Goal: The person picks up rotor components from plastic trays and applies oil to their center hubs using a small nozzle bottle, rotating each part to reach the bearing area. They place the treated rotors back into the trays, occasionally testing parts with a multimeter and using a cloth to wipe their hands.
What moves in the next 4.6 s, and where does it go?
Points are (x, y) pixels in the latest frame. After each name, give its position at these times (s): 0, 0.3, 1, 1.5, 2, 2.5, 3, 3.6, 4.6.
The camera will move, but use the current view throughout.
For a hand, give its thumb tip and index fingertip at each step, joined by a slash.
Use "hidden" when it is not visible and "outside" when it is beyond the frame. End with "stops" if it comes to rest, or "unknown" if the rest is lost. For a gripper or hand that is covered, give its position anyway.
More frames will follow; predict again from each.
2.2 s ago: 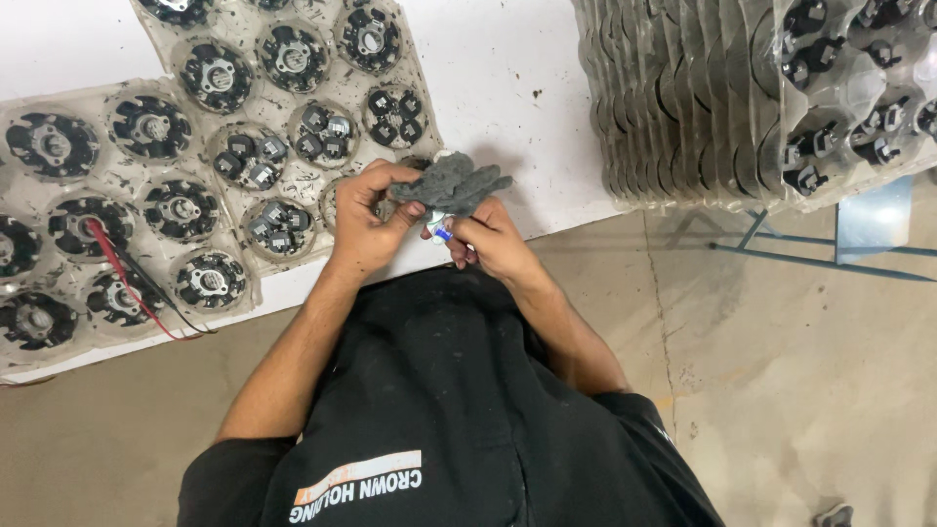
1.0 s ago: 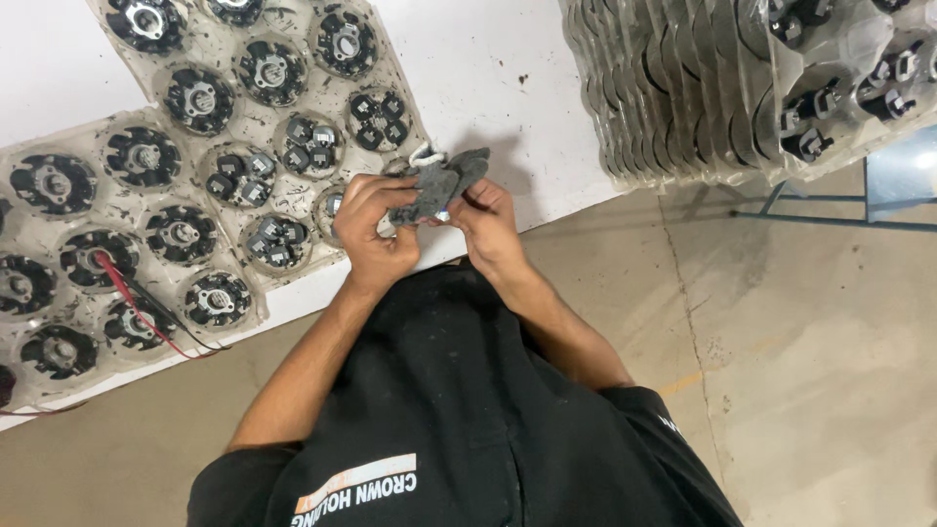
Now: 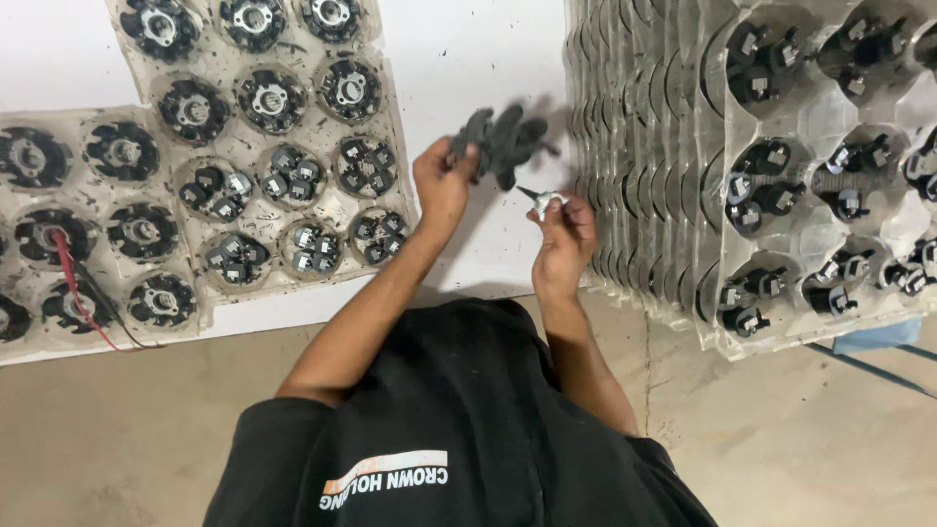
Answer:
dark grey work glove: (501, 142) (501, 49) stops
small tube with black nozzle: (543, 201) (539, 192) (506, 211) (498, 231) (395, 309) (344, 326) (342, 324) (343, 319) (362, 320)
small round black component: hidden hidden hidden (350, 203) (295, 297) (264, 312) (270, 303) (287, 290) (300, 319)
left hand: (474, 140)/(479, 152) (451, 87)/(415, 43) (390, 171)/(360, 168) (373, 204)/(368, 182) (353, 298)/(321, 249) (311, 305)/(292, 265) (318, 303)/(298, 258) (328, 299)/(313, 249) (307, 319)/(351, 279)
right hand: (553, 203)/(555, 197) (555, 195)/(555, 187) (521, 206)/(517, 205) (503, 237)/(509, 226) (396, 316)/(413, 315) (343, 327)/(363, 334) (353, 318)/(357, 334) (350, 316)/(359, 327) (374, 318)/(377, 328)

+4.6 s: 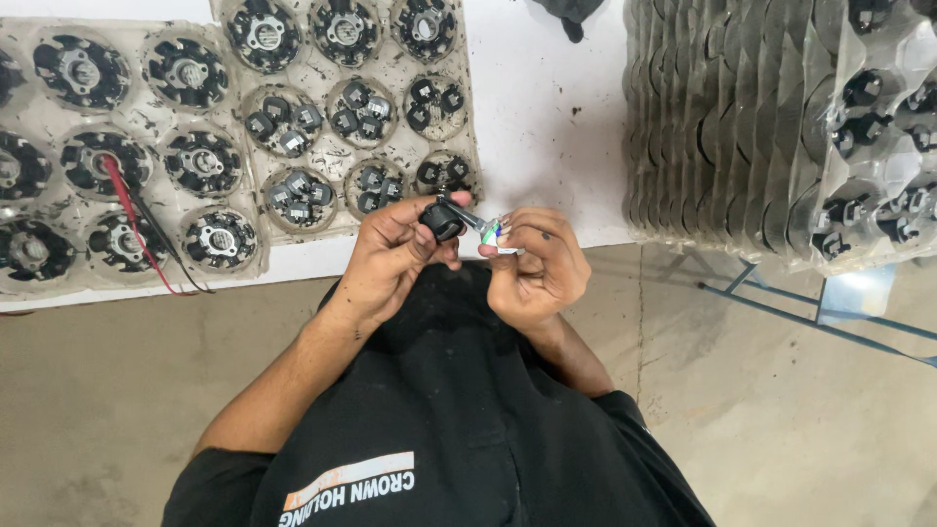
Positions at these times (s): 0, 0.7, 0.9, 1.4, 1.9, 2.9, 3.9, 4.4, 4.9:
small tube with black nozzle: (490, 231) (582, 221) (599, 212) (611, 160) (525, 142) hidden hidden outside (391, 124)
small round black component: (442, 221) (437, 136) (441, 124) (446, 117) (446, 117) hidden hidden hidden hidden
small round black component: hidden hidden hidden (299, 191) (300, 214) hidden hidden hidden (113, 215)
clear plastic tray of rotors and small components: (356, 82) (356, 82) (356, 82) (356, 82) (356, 82) (345, 34) outside outside outside
left hand: (429, 231)/(459, 200) (448, 145)/(423, 141) (459, 129)/(429, 132) (449, 126)/(431, 142) (309, 203)/(297, 200) outside outside outside (137, 194)/(102, 198)
right hand: (497, 231)/(511, 236) (577, 228)/(605, 226) (593, 219)/(620, 215) (609, 169)/(634, 160) (528, 153)/(531, 137) (413, 198)/(414, 213) outside outside (358, 118)/(365, 118)

